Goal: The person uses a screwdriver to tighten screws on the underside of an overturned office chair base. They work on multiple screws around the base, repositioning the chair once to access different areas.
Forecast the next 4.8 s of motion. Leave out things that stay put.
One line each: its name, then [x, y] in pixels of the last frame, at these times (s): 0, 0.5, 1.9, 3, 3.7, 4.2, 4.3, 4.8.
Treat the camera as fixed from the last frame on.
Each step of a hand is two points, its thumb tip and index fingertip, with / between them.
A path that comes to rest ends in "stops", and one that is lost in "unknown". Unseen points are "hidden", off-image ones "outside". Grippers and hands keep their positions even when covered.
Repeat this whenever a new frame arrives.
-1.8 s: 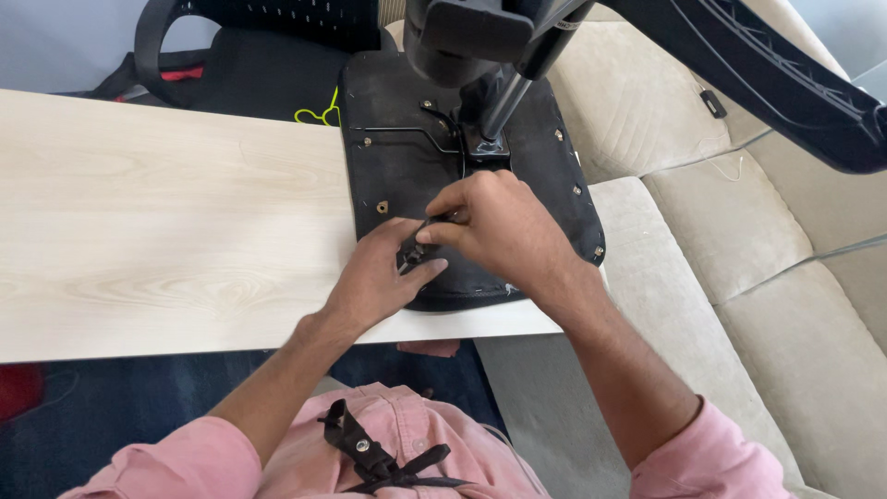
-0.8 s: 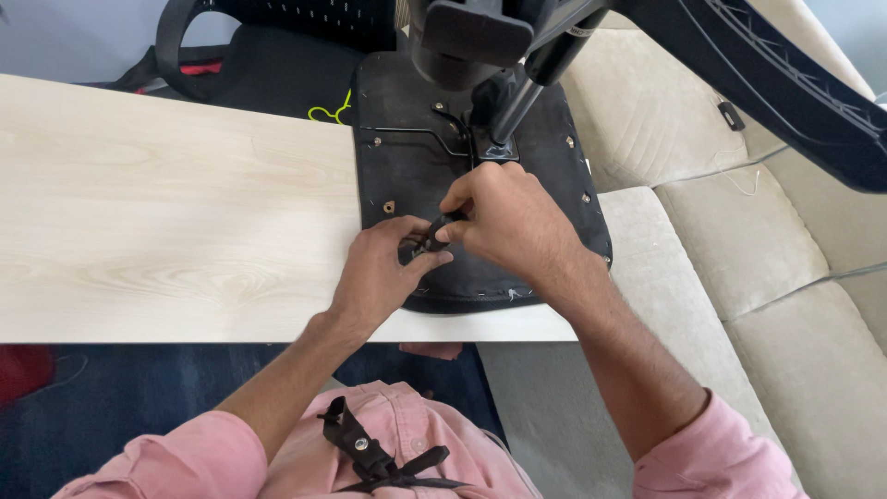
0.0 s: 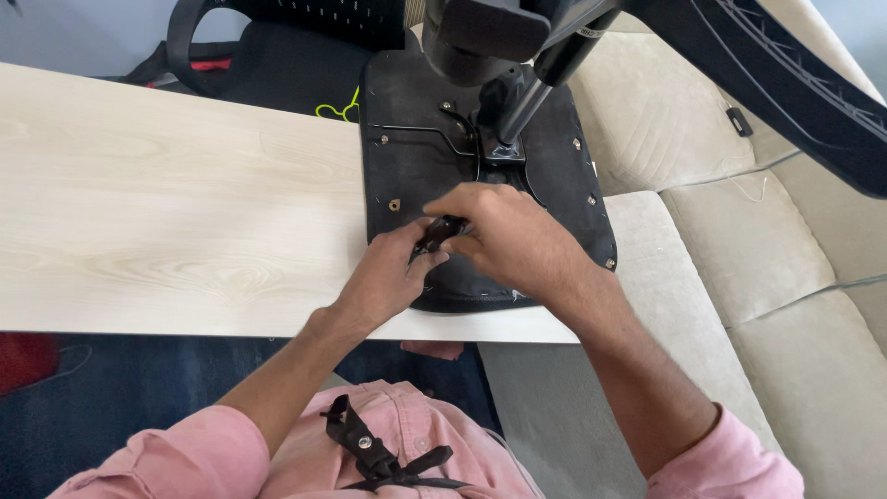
left hand: [446, 256]/[441, 237] [447, 254]/[441, 233] [451, 255]/[438, 232] [417, 273]/[412, 271] [423, 273]/[414, 258] [427, 258]/[417, 238] [431, 256]/[424, 233] [432, 254]/[433, 228]
right hand: [438, 244]/[431, 208] [444, 246]/[438, 207] [445, 224]/[482, 228] [442, 246]/[475, 242] [449, 229]/[448, 210] [428, 227]/[442, 204] [428, 234]/[419, 209] [407, 224]/[406, 183]

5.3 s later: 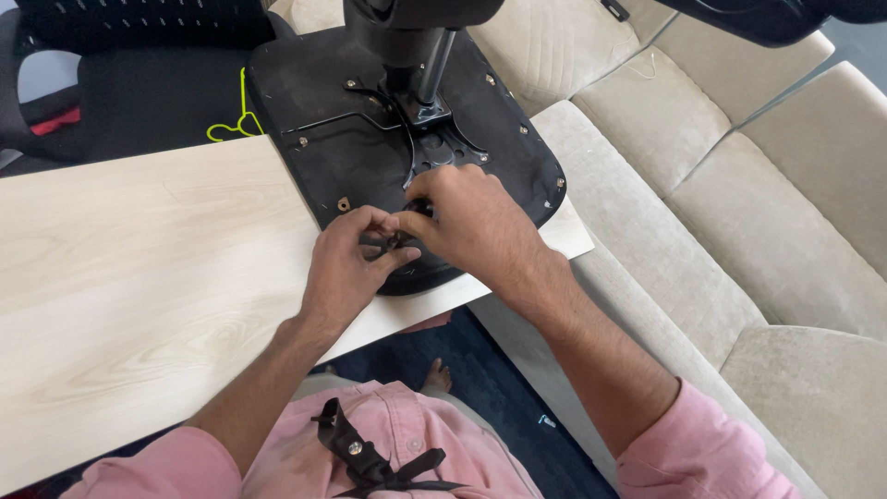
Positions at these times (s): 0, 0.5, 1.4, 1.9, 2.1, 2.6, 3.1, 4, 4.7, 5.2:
black-handled screwdriver: [403, 229] [400, 232] [422, 219] [411, 232] [411, 231] [407, 231] [405, 227] [408, 218] [410, 233] [416, 230]
left hand: [413, 255]/[396, 231] [420, 250]/[407, 222] [426, 251]/[409, 229] [428, 250]/[407, 233] [423, 247]/[411, 223] [428, 245]/[411, 223] [423, 243]/[399, 223] [419, 240]/[411, 218] [427, 246]/[410, 223] [425, 249]/[411, 229]
right hand: [414, 228]/[424, 214] [414, 243]/[388, 219] [422, 223]/[432, 201] [435, 236]/[401, 230] [434, 234]/[398, 221] [411, 218]/[415, 192] [417, 209]/[442, 198] [409, 231]/[400, 189] [414, 219]/[434, 206] [426, 218]/[442, 208]

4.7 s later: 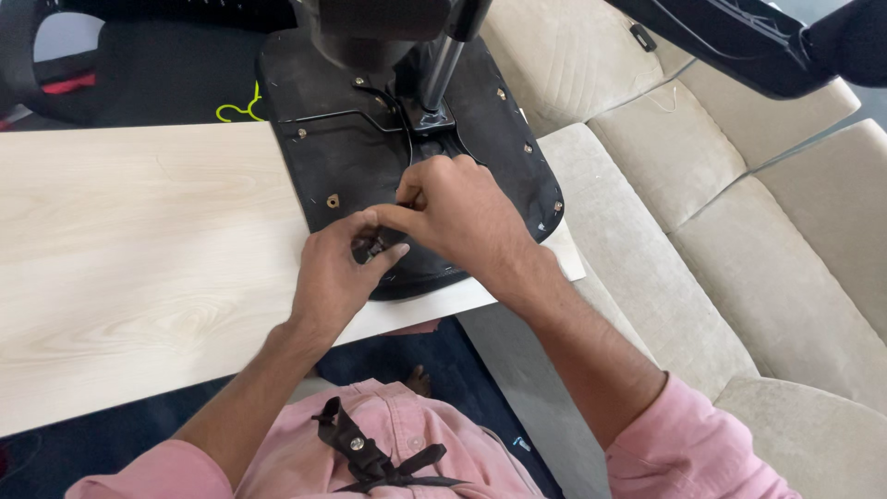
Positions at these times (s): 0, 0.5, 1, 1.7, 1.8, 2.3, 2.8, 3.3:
black-handled screwdriver: [387, 236] [394, 233] [393, 234] [381, 237] [386, 235] [390, 233] [390, 238] [407, 222]
left hand: [403, 251]/[391, 226] [401, 253]/[391, 232] [402, 258]/[388, 238] [393, 256]/[390, 234] [388, 253]/[395, 226] [401, 256]/[403, 239] [406, 246]/[397, 240] [408, 248]/[405, 225]
right hand: [390, 222]/[414, 212] [404, 222]/[423, 215] [395, 236]/[421, 222] [364, 214]/[419, 234] [367, 209]/[429, 237] [400, 245]/[406, 221] [379, 192]/[433, 227] [426, 220]/[415, 200]

